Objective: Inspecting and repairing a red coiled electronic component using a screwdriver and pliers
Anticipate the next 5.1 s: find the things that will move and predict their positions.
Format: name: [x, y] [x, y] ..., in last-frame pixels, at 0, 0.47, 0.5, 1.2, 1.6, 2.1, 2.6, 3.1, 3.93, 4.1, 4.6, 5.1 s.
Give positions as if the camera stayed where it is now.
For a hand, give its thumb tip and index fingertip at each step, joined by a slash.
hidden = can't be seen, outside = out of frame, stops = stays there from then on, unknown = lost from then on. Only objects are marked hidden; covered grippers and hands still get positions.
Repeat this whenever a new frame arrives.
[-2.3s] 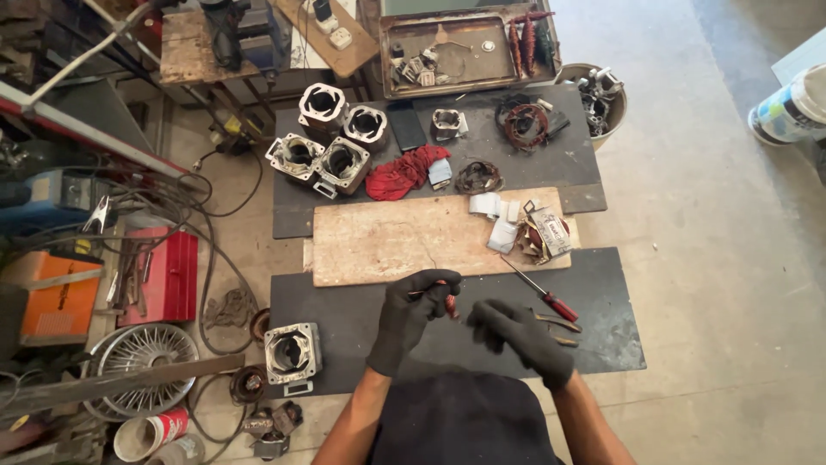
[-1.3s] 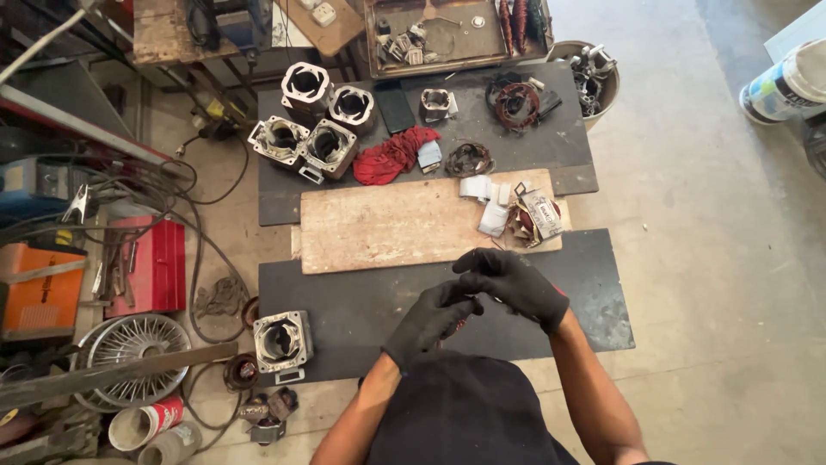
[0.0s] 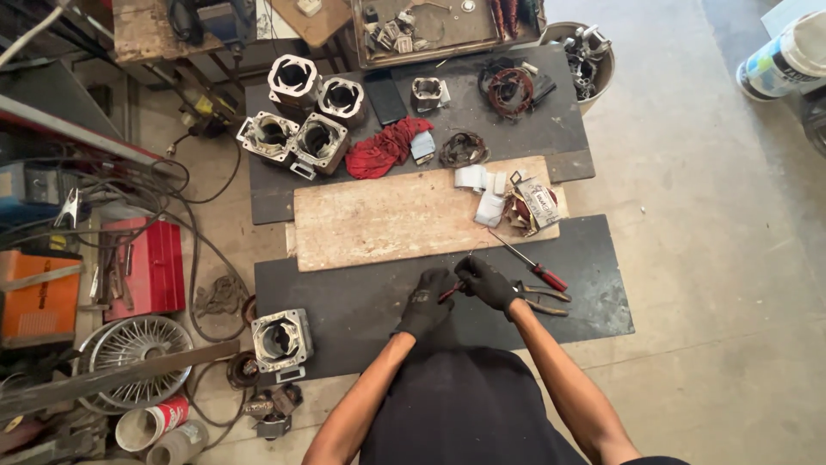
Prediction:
twisted copper wire bundle: [448, 294] [444, 285] [444, 285] [438, 266] [408, 261] [391, 252] [372, 246] [369, 245] [419, 248] [403, 248] [391, 281] [351, 280]
left hand: [454, 296]/[450, 272] [457, 285]/[450, 274] [457, 282]/[450, 273] [440, 263]/[446, 269] [397, 233]/[412, 232] [368, 215]/[388, 212] [349, 209]/[368, 205] [343, 213]/[364, 204] [427, 241]/[419, 224] [416, 240]/[420, 238] [394, 263]/[387, 241] [360, 268]/[353, 258]
right hand: [459, 271]/[457, 270] [456, 264]/[452, 255] [454, 262]/[450, 255] [452, 262]/[451, 240] [433, 309]/[433, 307] [435, 339]/[431, 341] [439, 348]/[422, 351] [450, 343]/[431, 344] [455, 260]/[457, 231] [471, 266]/[473, 262] [437, 301]/[423, 291] [411, 290]/[404, 284]

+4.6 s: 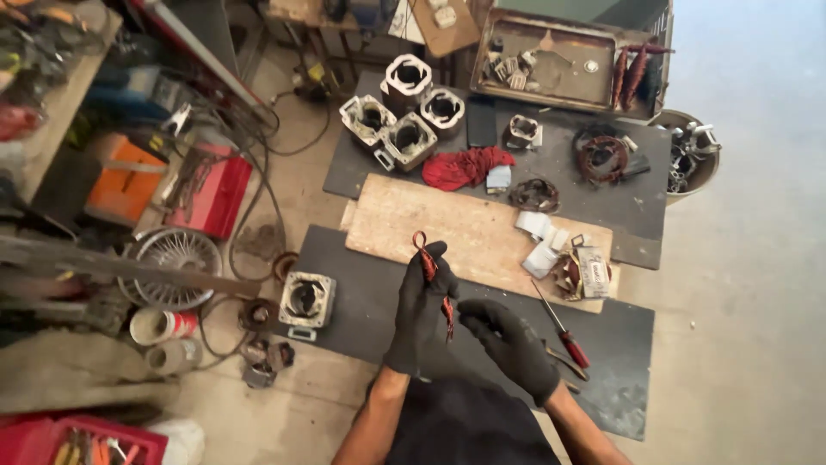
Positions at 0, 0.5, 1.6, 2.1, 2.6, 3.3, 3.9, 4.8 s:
twisted copper wire bundle: [436, 283] [399, 268] [437, 283] [437, 262] [436, 254] [399, 250] [410, 222] [488, 284]
left hand: [446, 268]/[445, 246] [411, 260]/[408, 250] [455, 276]/[475, 263] [451, 260]/[458, 235] [445, 256]/[446, 230] [396, 216]/[413, 205] [417, 224]/[426, 218] [469, 255]/[477, 239]
right hand: [470, 317]/[460, 303] [451, 298]/[445, 290] [494, 240]/[485, 225] [468, 239]/[464, 210] [460, 256]/[459, 245] [468, 344]/[458, 341] [487, 288]/[491, 275] [490, 295]/[476, 267]

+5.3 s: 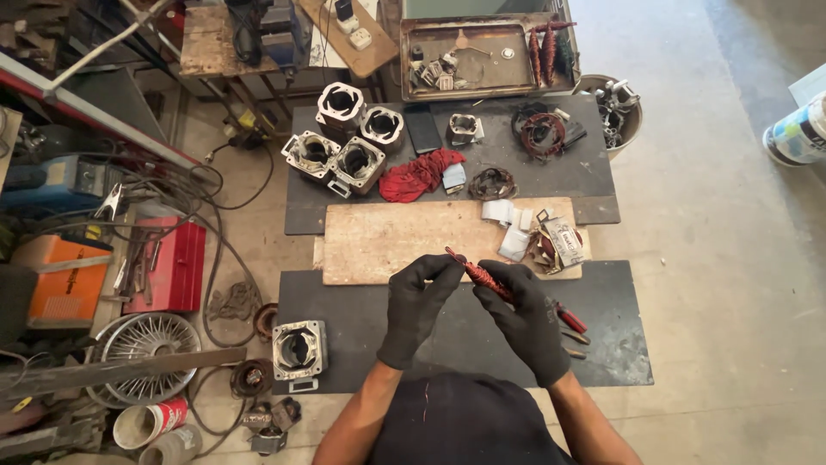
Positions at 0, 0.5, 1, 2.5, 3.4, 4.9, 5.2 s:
twisted copper wire bundle: [485, 278] [484, 285] [455, 287] [460, 303] [455, 281] [458, 335] [492, 318]
left hand: [464, 266]/[460, 263] [450, 286]/[463, 269] [435, 274]/[419, 250] [422, 267]/[429, 271] [447, 279]/[443, 280] [387, 297]/[392, 323] [300, 305]/[309, 330]
right hand: [474, 288]/[483, 261] [478, 296]/[474, 280] [455, 297]/[449, 288] [462, 293]/[441, 288] [448, 284]/[445, 266] [482, 288]/[468, 286] [523, 273]/[509, 269]

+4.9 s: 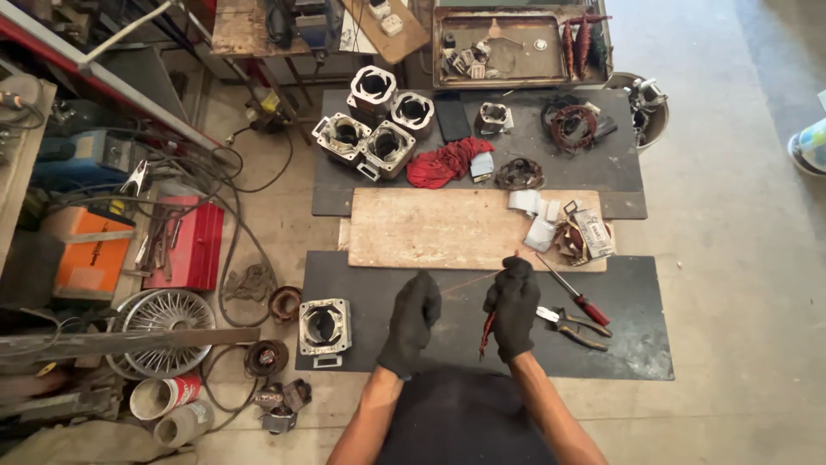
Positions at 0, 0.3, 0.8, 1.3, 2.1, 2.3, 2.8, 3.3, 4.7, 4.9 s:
twisted copper wire bundle: [493, 314] [529, 298] [489, 317] [521, 312] [517, 298] [509, 299] [481, 296] [520, 271] [514, 266] [512, 261]
left hand: [424, 274]/[428, 299] [339, 278]/[347, 302] [481, 276]/[487, 258] [515, 265]/[518, 270] [485, 295]/[484, 302] [466, 308]/[465, 305] [466, 275]/[469, 282] [503, 253]/[505, 249] [492, 253]/[495, 245] [494, 244]/[495, 242]
right hand: [520, 268]/[505, 266] [564, 253]/[549, 250] [487, 293]/[493, 263] [527, 292]/[531, 264] [526, 267]/[530, 247] [503, 271]/[515, 249] [463, 297]/[477, 272] [526, 276]/[514, 272] [503, 275]/[505, 258] [500, 269]/[511, 250]

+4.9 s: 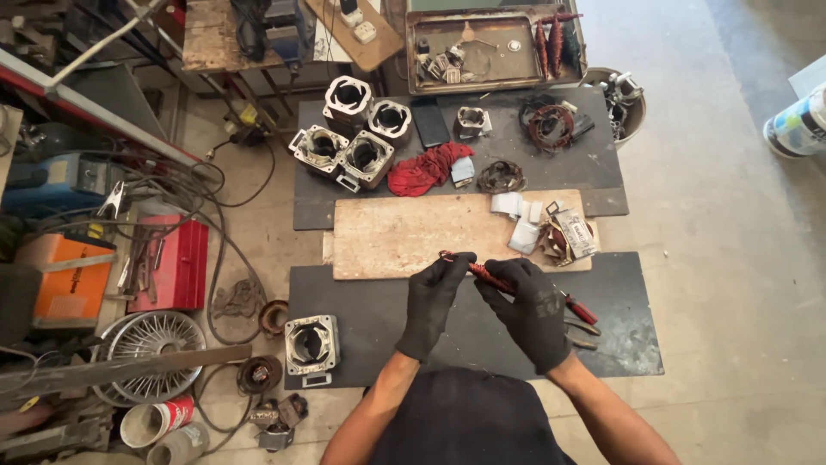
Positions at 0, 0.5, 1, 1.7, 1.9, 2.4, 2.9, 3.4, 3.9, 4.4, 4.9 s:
twisted copper wire bundle: [488, 276] [485, 265] [477, 267] [479, 266] [481, 263] [493, 267] [451, 276] [442, 280] [468, 276] [472, 306] [461, 288]
left hand: [469, 259]/[471, 257] [466, 256]/[469, 250] [460, 254]/[463, 248] [464, 257]/[468, 250] [468, 257]/[469, 242] [475, 282]/[488, 257] [468, 271]/[463, 255] [463, 279]/[445, 246] [479, 282]/[461, 252] [476, 302]/[464, 330] [472, 297]/[460, 289]
right hand: [476, 285]/[485, 265] [477, 274]/[486, 257] [481, 277]/[478, 273] [480, 274]/[486, 257] [486, 266]/[490, 265] [473, 271]/[485, 255] [466, 284]/[464, 279] [571, 224]/[560, 207] [473, 268]/[470, 263] [474, 294]/[475, 298] [481, 277]/[478, 281]

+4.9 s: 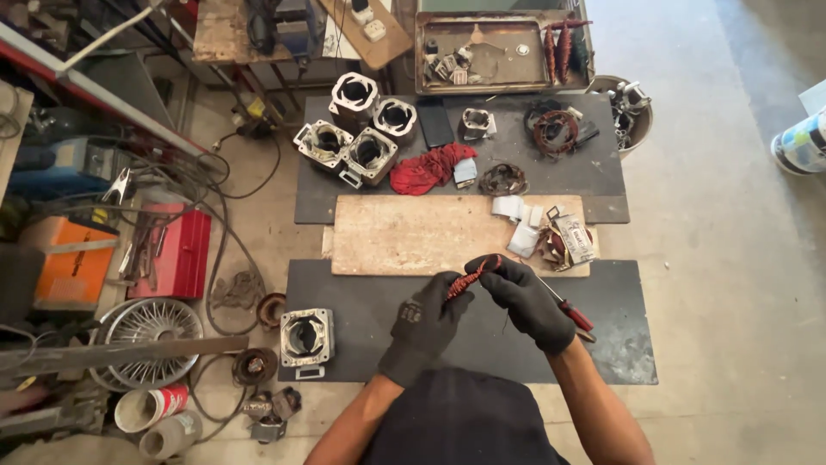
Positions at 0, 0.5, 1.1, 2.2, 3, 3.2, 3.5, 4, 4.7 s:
twisted copper wire bundle: [460, 285] [467, 304] [469, 282] [470, 279] [467, 282] [476, 292] [477, 300] [481, 306] [486, 301]
left hand: [469, 295]/[458, 287] [466, 295]/[472, 307] [479, 284]/[471, 289] [485, 279]/[488, 304] [474, 282]/[475, 292] [468, 280]/[473, 314] [473, 284]/[479, 309] [473, 288]/[482, 327] [483, 283]/[489, 306]

